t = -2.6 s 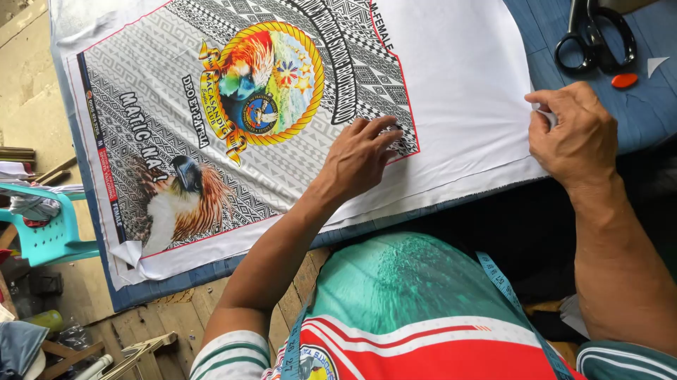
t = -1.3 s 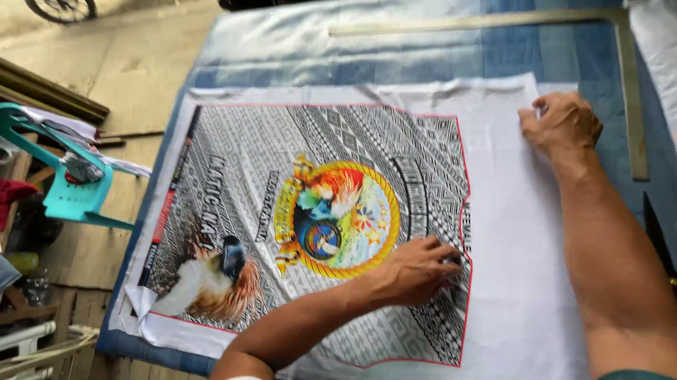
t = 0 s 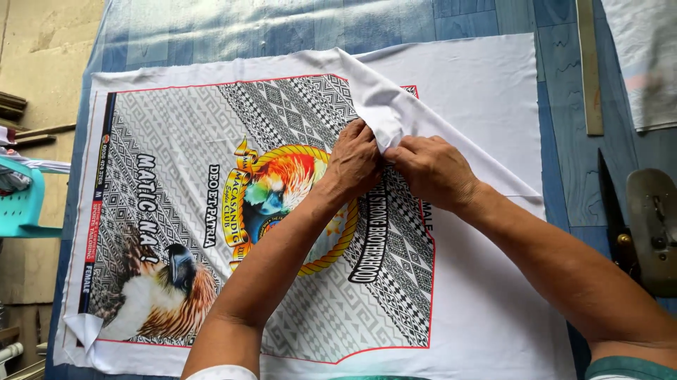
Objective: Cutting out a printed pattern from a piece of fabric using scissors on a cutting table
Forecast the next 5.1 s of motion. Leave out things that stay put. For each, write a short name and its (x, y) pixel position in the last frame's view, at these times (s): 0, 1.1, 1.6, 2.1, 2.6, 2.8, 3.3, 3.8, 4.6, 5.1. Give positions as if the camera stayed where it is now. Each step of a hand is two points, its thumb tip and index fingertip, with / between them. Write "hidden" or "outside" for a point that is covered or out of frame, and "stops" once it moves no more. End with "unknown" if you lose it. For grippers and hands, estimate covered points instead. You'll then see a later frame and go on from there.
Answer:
white fabric panel with eagle print: (301, 209) (298, 211) (303, 207) (301, 209) (300, 209) (301, 208) (304, 206) (307, 208) (311, 235) (314, 262)
left hand: (393, 152)/(387, 141) (410, 140)/(410, 109) (419, 158)/(425, 137) (427, 176)/(426, 134) (427, 174)/(426, 131) (428, 170)/(429, 131) (427, 174)/(435, 136) (436, 185)/(441, 148) outside/(386, 378) (391, 378)/(409, 363)
right hand: (397, 160)/(394, 158) (490, 56)/(485, 54) (538, 74)/(539, 79) (522, 77)/(532, 77) (513, 84)/(517, 84) (525, 90)/(523, 80) (497, 115)/(507, 97) (482, 251)/(492, 206) (481, 378)/(479, 375) (483, 364)/(490, 367)

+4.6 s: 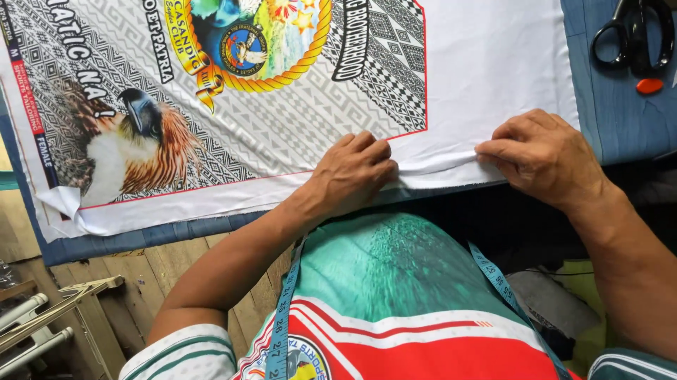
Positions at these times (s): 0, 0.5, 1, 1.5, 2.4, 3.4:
white fabric panel with eagle print: (275, 17) (284, 34) (279, 32) (277, 34) (272, 36) (268, 30)
left hand: (395, 175)/(386, 171) (392, 171)/(408, 148) (391, 152)/(397, 151) (393, 139)/(378, 149) (384, 123)/(367, 139) (394, 158)/(392, 156)
right hand: (483, 151)/(480, 148) (485, 123)/(493, 123) (515, 118)/(498, 116) (479, 151)/(485, 113) (475, 182)/(475, 162) (553, 120)/(532, 125)

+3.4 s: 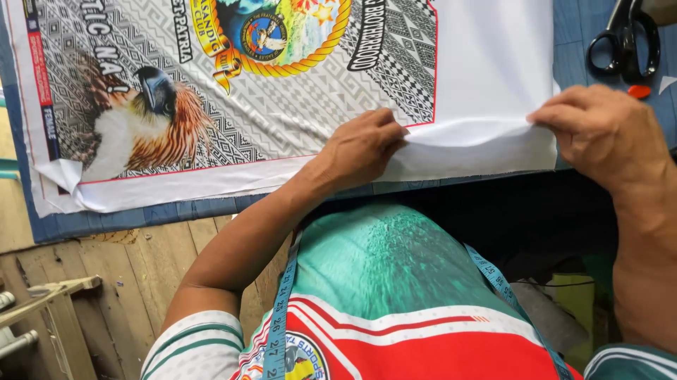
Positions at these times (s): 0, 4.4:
white fabric panel with eagle print: (292, 13) (198, 26)
left hand: (404, 141)/(402, 141) (183, 183)/(176, 177)

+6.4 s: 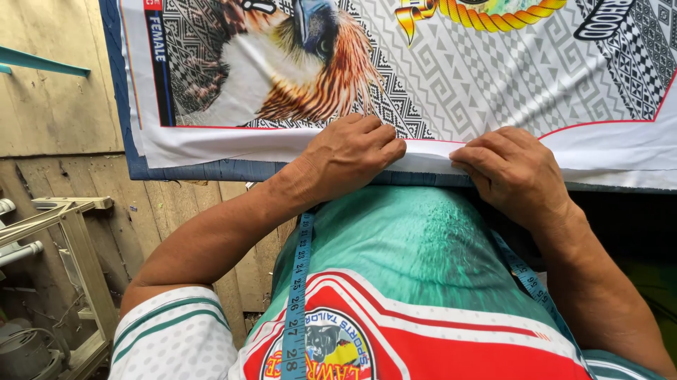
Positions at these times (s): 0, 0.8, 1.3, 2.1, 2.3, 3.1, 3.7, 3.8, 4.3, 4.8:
white fabric panel with eagle print: (497, 11) (490, 13) (476, 18) (474, 9) (486, 7) outside (274, 23) (251, 23) (236, 15) outside
left hand: (393, 150)/(390, 151) (385, 161)/(413, 149) (394, 148)/(412, 144) (392, 152)/(406, 145) (397, 167)/(417, 160) (152, 139)/(126, 130) (148, 145)/(124, 139) (141, 151)/(130, 140) (148, 163)/(146, 151) (130, 164)/(124, 141)
right hand: (461, 155)/(456, 157) (530, 156)/(526, 152) (571, 153)/(561, 149) (567, 158)/(553, 150) (549, 170)/(555, 158) (407, 137)/(397, 134) (259, 151)/(240, 136) (255, 151)/(237, 138) (268, 150)/(249, 136) (254, 144)/(234, 127)

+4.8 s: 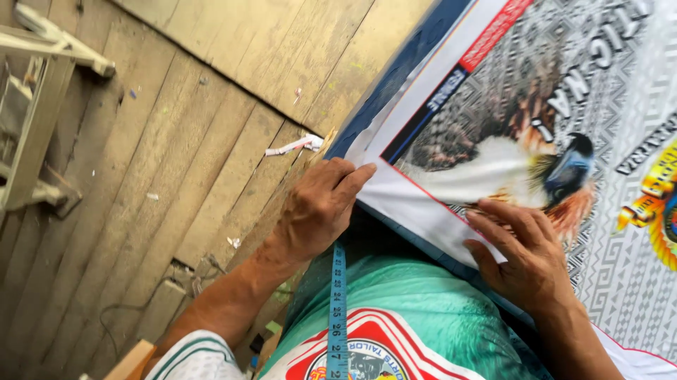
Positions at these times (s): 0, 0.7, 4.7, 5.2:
white fabric panel with eagle print: (651, 201) outside outside outside
left hand: (347, 179)/(375, 168) outside outside outside

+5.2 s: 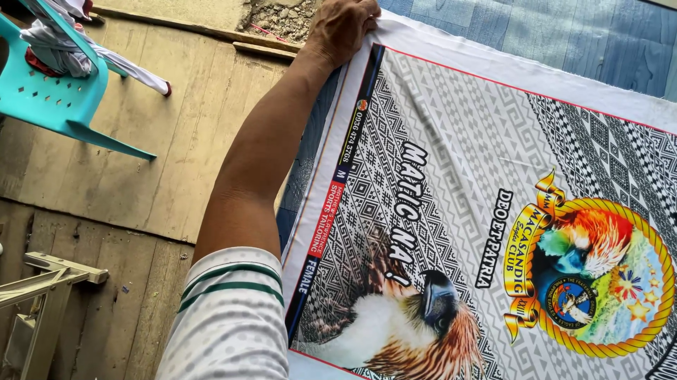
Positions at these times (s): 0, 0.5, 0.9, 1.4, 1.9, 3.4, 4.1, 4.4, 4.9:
white fabric panel with eagle print: (603, 278) (610, 282) (597, 279) (568, 265) (575, 279) (545, 273) (553, 276) (570, 280) (579, 284)
left hand: (377, 18)/(379, 12) (428, 120)/(434, 80) (445, 130)/(451, 84) (517, 140)/(518, 94) (620, 177)/(625, 145) (631, 189)/(641, 149) (630, 191)/(639, 148) (630, 192)/(641, 149) (609, 151)/(607, 125)

